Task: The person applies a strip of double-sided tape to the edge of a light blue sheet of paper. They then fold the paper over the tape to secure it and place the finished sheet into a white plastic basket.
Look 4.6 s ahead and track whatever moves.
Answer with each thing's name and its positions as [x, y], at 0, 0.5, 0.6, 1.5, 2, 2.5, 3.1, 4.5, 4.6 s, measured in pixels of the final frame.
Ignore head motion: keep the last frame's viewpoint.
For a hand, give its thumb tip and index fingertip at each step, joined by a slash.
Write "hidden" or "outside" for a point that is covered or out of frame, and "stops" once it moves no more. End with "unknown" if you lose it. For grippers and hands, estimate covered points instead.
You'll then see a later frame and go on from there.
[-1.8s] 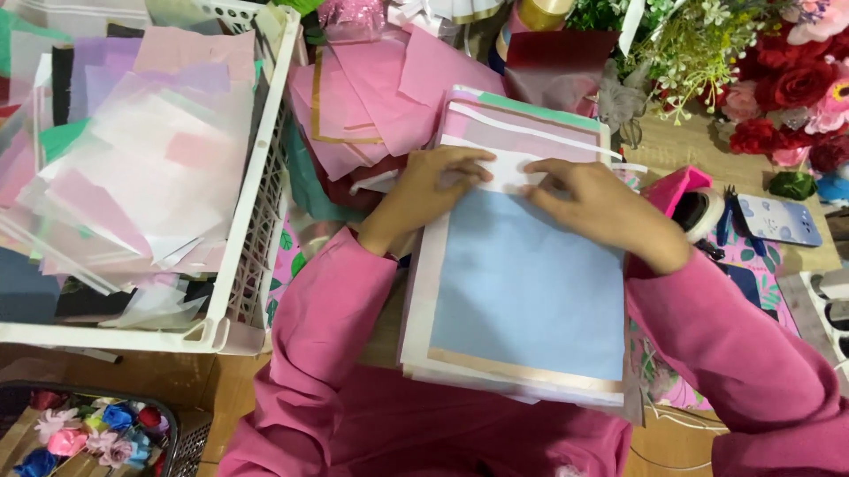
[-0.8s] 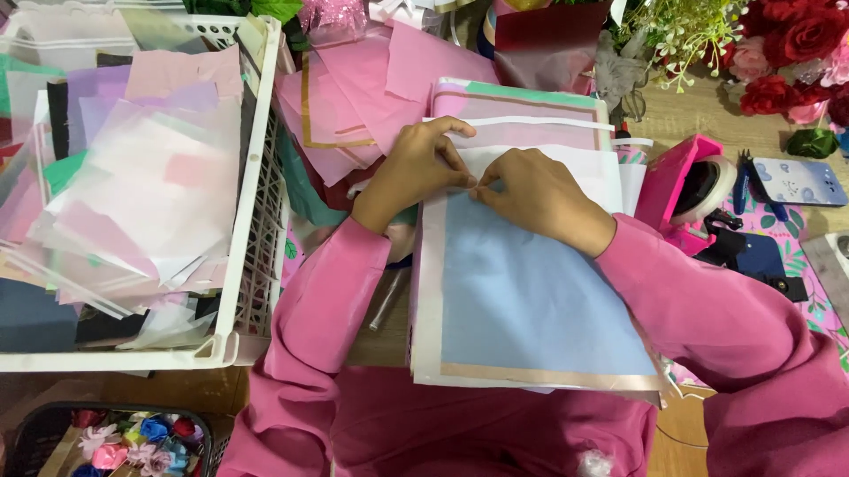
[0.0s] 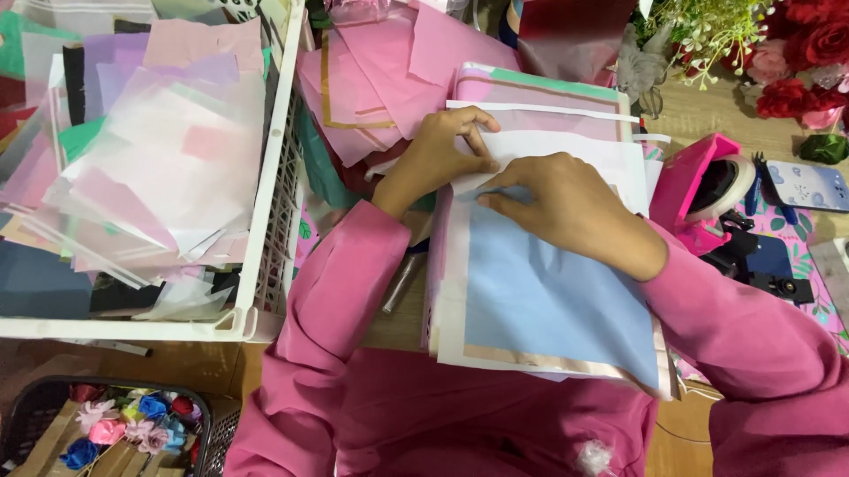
light blue paper sheet with gold border: [554, 281] [552, 300] [552, 302] [583, 327] [572, 301] [567, 322] [553, 334] [599, 410] [599, 414]
left hand: [491, 168]/[502, 134] [486, 207]/[493, 177] [487, 209]/[496, 180] [487, 203]/[495, 161] [463, 254]/[466, 214] [467, 297]/[466, 267] [463, 286]/[470, 260] [457, 281]/[469, 263] [457, 282]/[469, 263]
right hand: [486, 198]/[485, 185] [517, 239]/[502, 225] [518, 242]/[498, 224] [569, 275]/[563, 266] [571, 241]/[574, 246] [514, 310]/[532, 246] [493, 288]/[488, 273] [542, 372]/[541, 364] [549, 377]/[545, 368]

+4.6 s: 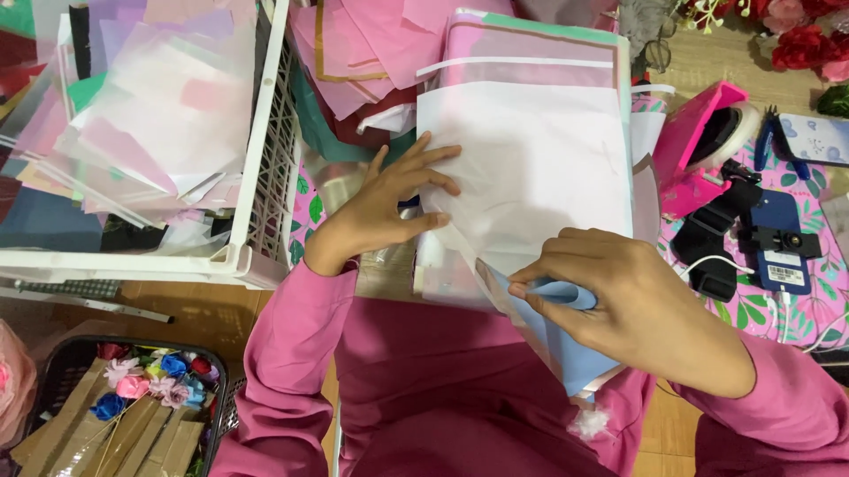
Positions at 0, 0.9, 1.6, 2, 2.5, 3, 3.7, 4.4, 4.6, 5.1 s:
light blue paper sheet with gold border: [568, 329] [539, 340] [504, 350] [530, 383] [576, 407] [559, 379] [529, 422] [561, 472] outside outside
left hand: [444, 223]/[456, 204] [455, 275]/[464, 241] [447, 276]/[464, 238] [448, 275]/[464, 238] [448, 276]/[467, 238] [439, 268]/[446, 259] [479, 381]/[474, 386] [487, 406]/[473, 367] outside/[550, 441] outside
right hand: [520, 296]/[518, 289] [483, 306]/[475, 285] [513, 349]/[460, 322] [521, 383]/[483, 345] [575, 388]/[607, 406] [593, 310]/[607, 313] [618, 432]/[596, 384] [642, 462]/[639, 439] outside/[627, 470] outside

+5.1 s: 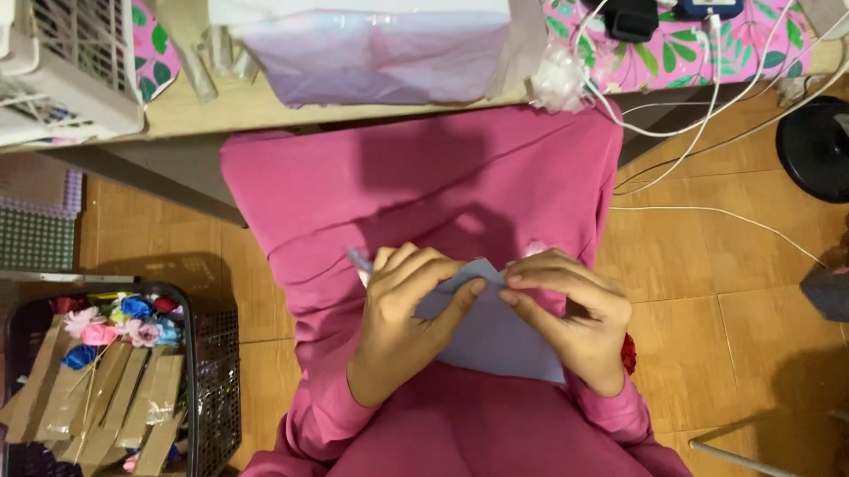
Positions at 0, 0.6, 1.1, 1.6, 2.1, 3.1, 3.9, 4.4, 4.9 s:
light blue paper sheet with gold border: [478, 329] [462, 339] [481, 340] [459, 343] [427, 345] [424, 357] [426, 350] [449, 326] [488, 310]
left hand: [484, 281]/[478, 274] [503, 353]/[478, 328] [515, 371]/[492, 336] [492, 372]/[455, 351] [443, 361]/[433, 354] [431, 363]/[420, 360] [429, 361]/[423, 349] [467, 333]/[452, 315] [518, 287]/[502, 276]
right hand: [500, 293]/[508, 283] [520, 336]/[522, 332] [517, 354]/[517, 354] [484, 344]/[488, 343] [461, 348]/[461, 339] [436, 359]/[435, 357] [453, 310]/[448, 312] [520, 275]/[527, 273] [533, 253]/[535, 245]

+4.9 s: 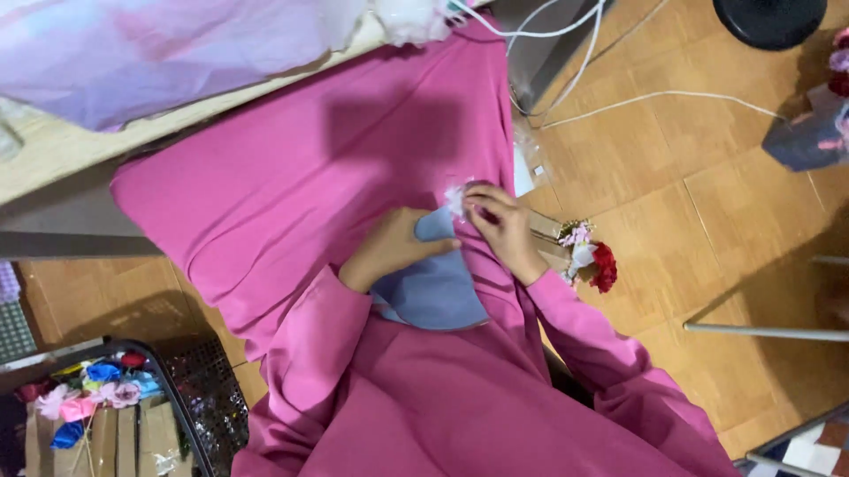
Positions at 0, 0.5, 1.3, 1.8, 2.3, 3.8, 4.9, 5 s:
light blue paper sheet with gold border: [431, 281] [430, 279] [399, 297] [333, 317] [318, 335] [340, 292] [420, 263] [421, 261]
left hand: [455, 249]/[439, 240] [454, 232]/[439, 226] [395, 254]/[362, 268] [313, 287]/[289, 323] [312, 301]/[295, 324] [348, 284]/[331, 263] [446, 251]/[465, 195] [446, 249]/[464, 193]
right hand: [463, 207]/[461, 198] [456, 225]/[464, 186] [430, 271]/[427, 261] [370, 278]/[364, 276] [365, 295]/[365, 271] [426, 242]/[423, 241] [483, 211]/[471, 179] [487, 208]/[474, 181]

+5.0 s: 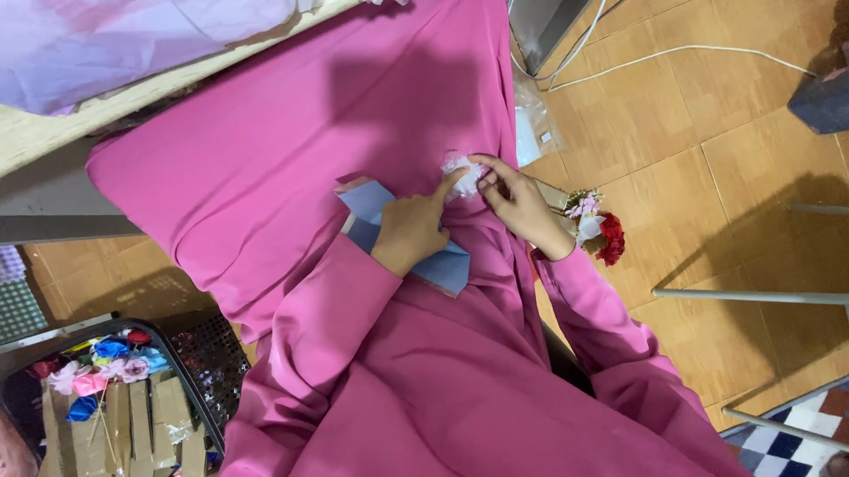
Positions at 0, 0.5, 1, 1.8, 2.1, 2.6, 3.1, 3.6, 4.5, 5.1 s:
light blue paper sheet with gold border: [414, 244] [413, 245] [417, 254] [387, 249] [398, 246] [408, 218] [411, 269] [417, 290] [419, 281] [499, 243]
left hand: [440, 231]/[459, 170] [442, 229]/[461, 171] [445, 209]/[452, 150] [302, 230]/[280, 209] [320, 251]/[258, 205] [346, 255]/[329, 228] [392, 280]/[393, 260] [404, 307]/[402, 284] [385, 278]/[391, 289] [389, 273]/[379, 291]
right hand: [483, 187]/[469, 158] [488, 180]/[484, 141] [483, 178]/[474, 149] [467, 232]/[468, 224] [495, 200]/[491, 205] [508, 167]/[508, 169] [392, 269]/[408, 212] [419, 271]/[418, 263] [410, 249]/[413, 243] [543, 165]/[536, 165]

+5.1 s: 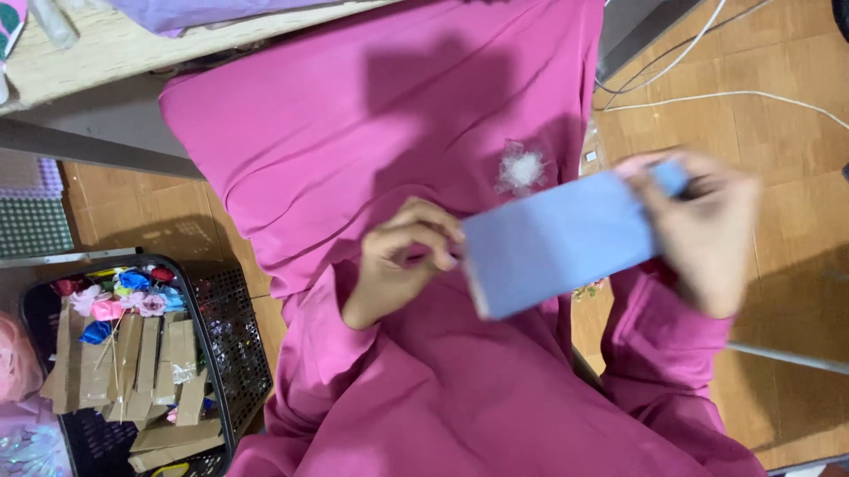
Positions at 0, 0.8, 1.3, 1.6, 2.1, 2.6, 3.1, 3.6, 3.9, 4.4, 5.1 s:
light blue paper sheet with gold border: [564, 241] [603, 263] [588, 249] [575, 260] [522, 274] [492, 282] [486, 288] [485, 290] [484, 303] [465, 292] [464, 290]
left hand: [456, 249]/[446, 264] [512, 170]/[521, 159] [523, 179]/[518, 166] [474, 216]/[488, 205] [458, 269]/[459, 262] [459, 284]/[458, 270] [462, 279]/[458, 272] [440, 272]/[461, 284] [428, 287]/[463, 310] [415, 265]/[416, 266] [398, 260]/[408, 267]
right hand: [628, 171]/[622, 170] [617, 202]/[625, 206] [613, 190]/[619, 186] [622, 188]/[633, 190] [654, 211]/[750, 116] [484, 267]/[487, 259] [471, 280]/[472, 275] [462, 278]/[462, 280] [455, 304]/[457, 305] [459, 251]/[461, 252] [462, 243]/[463, 247]

